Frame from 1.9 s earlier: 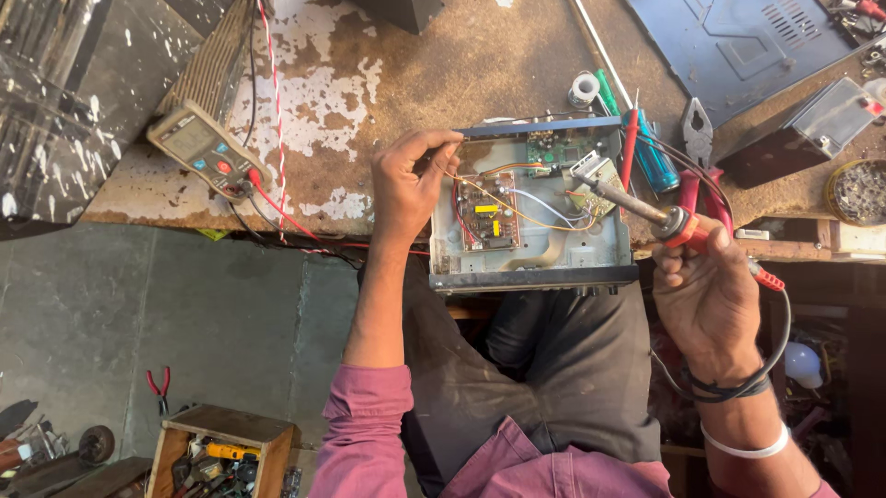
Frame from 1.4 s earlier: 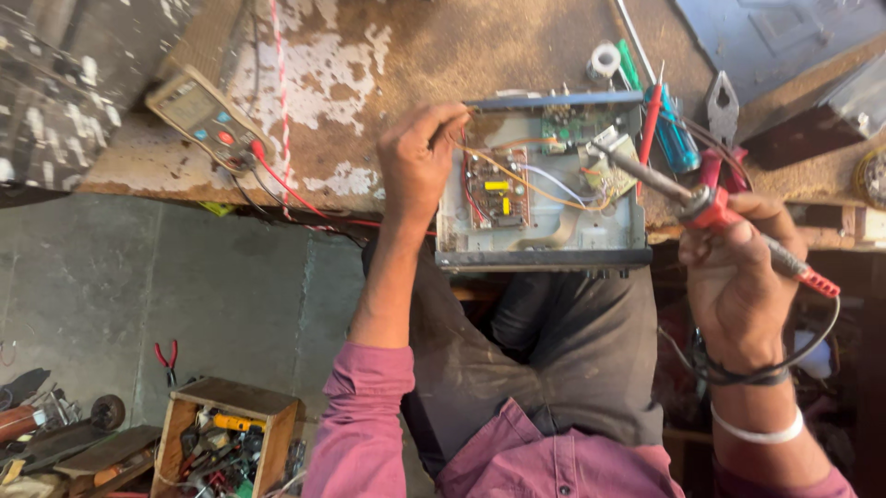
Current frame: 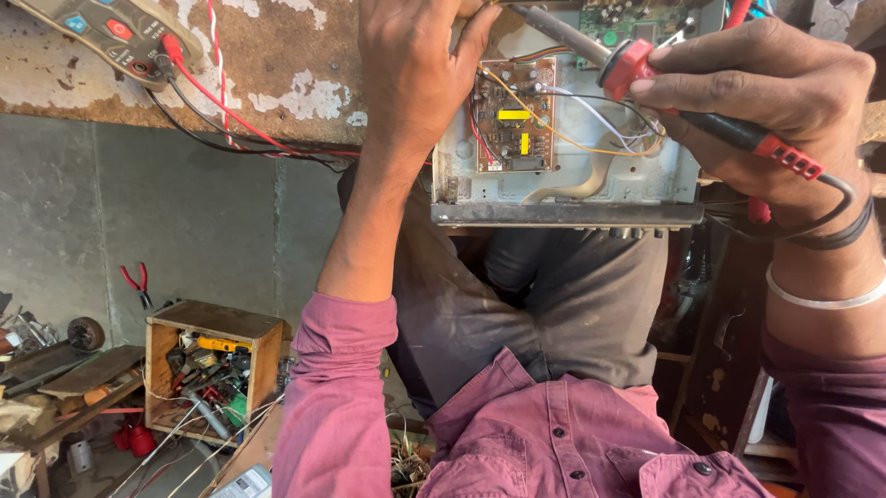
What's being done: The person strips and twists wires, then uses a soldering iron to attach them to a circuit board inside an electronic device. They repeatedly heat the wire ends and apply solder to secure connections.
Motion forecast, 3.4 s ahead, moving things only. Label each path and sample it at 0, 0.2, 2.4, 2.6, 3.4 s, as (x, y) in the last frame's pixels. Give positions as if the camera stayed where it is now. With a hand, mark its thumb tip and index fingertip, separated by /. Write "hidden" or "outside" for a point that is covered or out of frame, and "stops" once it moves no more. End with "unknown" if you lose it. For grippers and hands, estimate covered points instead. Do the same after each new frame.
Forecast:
red-handled soldering iron: (629, 69) (626, 67) (625, 71) (625, 71) (754, 133)
right hand: (655, 113)/(653, 91) (650, 113)/(647, 92) (649, 121)/(643, 101) (649, 118)/(643, 98) (760, 180)/(787, 165)

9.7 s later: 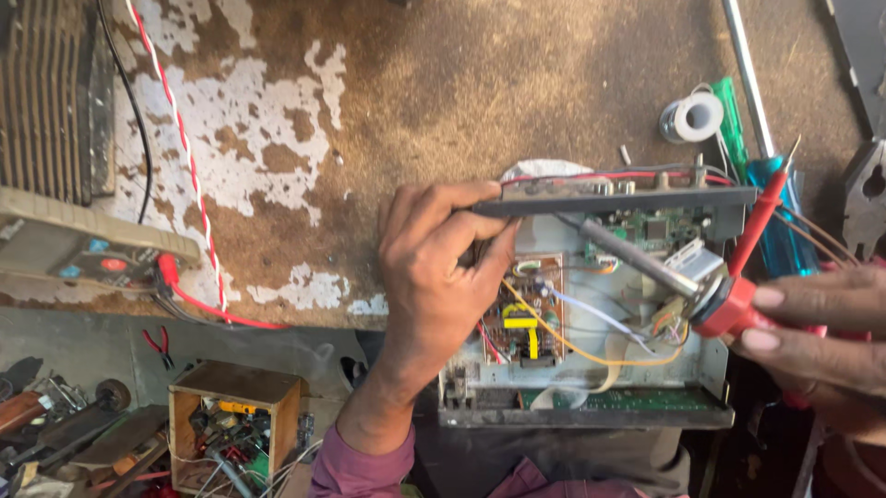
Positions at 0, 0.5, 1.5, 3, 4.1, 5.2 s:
red-handled soldering iron: (723, 304) (702, 300) (692, 280) (685, 297) (693, 294) (695, 306)
open metal electronic device with circuit boards: (592, 304) (587, 322) (588, 324) (586, 325) (585, 328) (578, 331)
thin orange wire: (559, 339) (565, 353) stops
left hand: (514, 226)/(495, 230) (511, 237)/(495, 247) (514, 240)/(496, 257) (513, 239)/(493, 254) (514, 242)/(491, 259) (515, 244)/(491, 268)
right hand: (745, 329)/(753, 327) (731, 345)/(732, 341) (726, 323)/(727, 306) (714, 328)/(711, 324) (712, 323)/(720, 323) (713, 339)/(713, 341)

